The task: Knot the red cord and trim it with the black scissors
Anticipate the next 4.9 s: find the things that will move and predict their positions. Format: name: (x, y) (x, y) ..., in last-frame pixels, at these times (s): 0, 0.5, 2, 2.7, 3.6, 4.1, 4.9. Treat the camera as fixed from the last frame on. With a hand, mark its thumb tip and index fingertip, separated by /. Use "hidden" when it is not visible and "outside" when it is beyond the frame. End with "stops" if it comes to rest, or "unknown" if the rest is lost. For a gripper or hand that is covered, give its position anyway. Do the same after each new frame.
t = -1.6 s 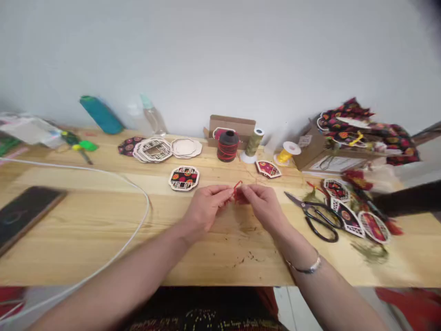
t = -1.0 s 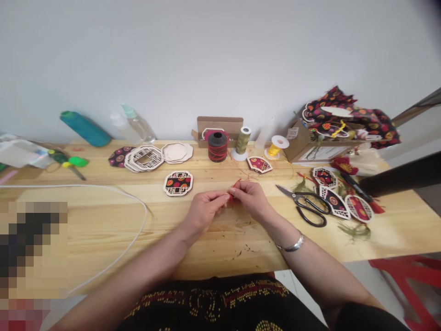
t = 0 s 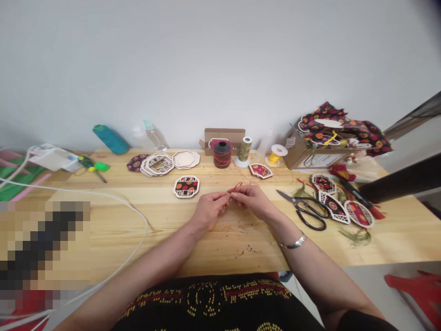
red cord: (234, 189) (233, 188) (236, 194) (234, 193) (234, 192) (235, 195) (234, 199)
left hand: (234, 195)/(233, 198) (232, 194)/(232, 199) (234, 203)/(240, 204) (232, 202)/(234, 190) (230, 200)/(235, 202) stops

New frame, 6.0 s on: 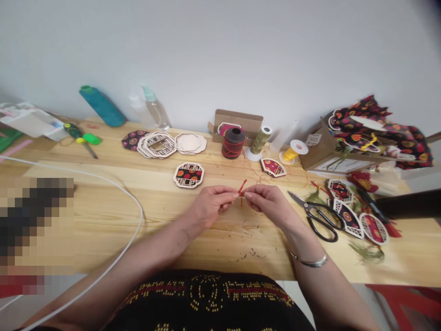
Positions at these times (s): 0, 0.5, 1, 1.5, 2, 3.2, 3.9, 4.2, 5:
left hand: (240, 195)/(240, 194) (239, 192)/(238, 191) (237, 192)/(236, 194) (244, 199)/(242, 203) (244, 197)/(242, 201) (245, 199)/(244, 202) (242, 195)/(243, 195) (243, 202)/(247, 203) (235, 195)/(235, 178)
right hand: (244, 192)/(246, 203) (238, 200)/(236, 201) (236, 208)/(233, 209) (241, 193)/(244, 198) (247, 185)/(243, 198) (240, 195)/(241, 197) (245, 190)/(245, 195) stops

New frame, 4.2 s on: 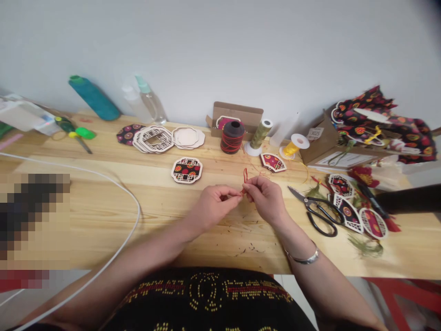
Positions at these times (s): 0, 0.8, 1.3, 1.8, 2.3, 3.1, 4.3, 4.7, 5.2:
red cord: (245, 182) (244, 182) (240, 182) (240, 182) (235, 182) (235, 182) (245, 183) (243, 184) (242, 185)
left hand: (242, 197)/(246, 198) (234, 190)/(234, 173) (241, 194)/(244, 195) (240, 194)/(240, 197) (237, 188)/(237, 191) (236, 188)/(234, 189) (244, 193)/(244, 194) (241, 191)/(242, 190) (241, 190)/(241, 190)
right hand: (244, 184)/(244, 189) (242, 185)/(244, 190) (239, 188)/(240, 193) (239, 189)/(239, 193) (241, 190)/(234, 191) (235, 201)/(234, 203) (240, 185)/(242, 192) (234, 195)/(237, 183) (233, 197)/(235, 181)

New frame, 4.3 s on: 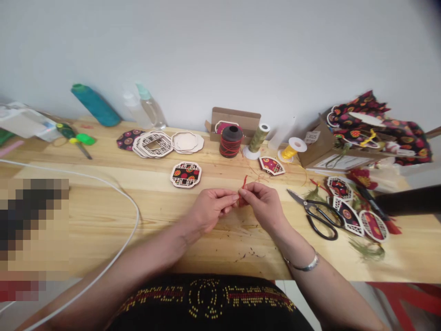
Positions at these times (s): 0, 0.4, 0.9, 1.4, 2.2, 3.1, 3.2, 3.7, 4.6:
red cord: (243, 188) (242, 188) (240, 190) (239, 191) (239, 188) (235, 188) (233, 192) (241, 186) (241, 190)
right hand: (239, 189)/(241, 196) (233, 199)/(236, 187) (232, 201)/(234, 185) (235, 200)/(234, 185) (236, 196)/(235, 187) (239, 194)/(237, 197) (236, 194)/(237, 196) (237, 191)/(241, 196) (236, 194)/(236, 195)

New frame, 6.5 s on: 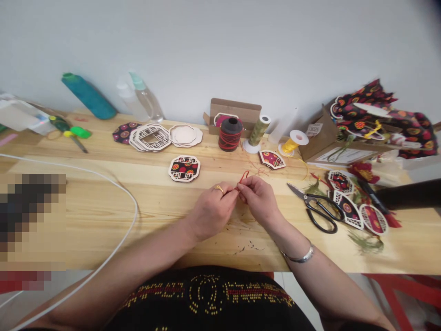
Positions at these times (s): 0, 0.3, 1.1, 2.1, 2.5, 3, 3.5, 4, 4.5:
red cord: (243, 179) (247, 177) (240, 181) (239, 184) (240, 187) (235, 182) (233, 180) (232, 182) (238, 183)
left hand: (235, 198)/(242, 197) (228, 187)/(232, 178) (235, 192)/(242, 189) (240, 192)/(241, 192) (241, 197)/(241, 199) (237, 186)/(236, 188) (233, 181)/(232, 182) (233, 182)/(232, 184) (238, 189)/(240, 189)
right hand: (237, 185)/(240, 188) (241, 183)/(243, 185) (239, 188)/(237, 191) (238, 188)/(243, 189) (240, 193)/(244, 193) (242, 187)/(238, 188) (234, 195)/(230, 194) (240, 190)/(235, 192) (231, 191)/(231, 182)

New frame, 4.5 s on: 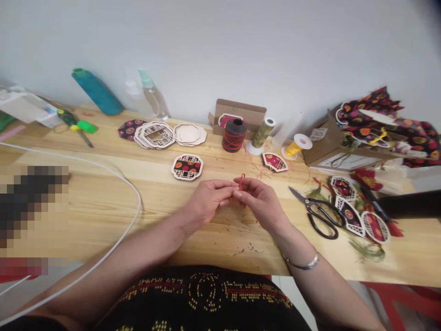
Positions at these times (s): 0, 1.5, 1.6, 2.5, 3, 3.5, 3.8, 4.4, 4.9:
left hand: (241, 189)/(242, 190) (240, 190)/(240, 194) (240, 191)/(241, 194) (243, 195)/(243, 195) (238, 198)/(241, 198) (233, 190)/(237, 189) (233, 187)/(236, 171) (238, 193)/(243, 192) (239, 192)/(242, 191)
right hand: (234, 191)/(234, 183) (239, 187)/(241, 190) (240, 187)/(241, 190) (244, 185)/(244, 189) (241, 185)/(241, 187) (242, 184)/(242, 187) (242, 186)/(241, 188) stops

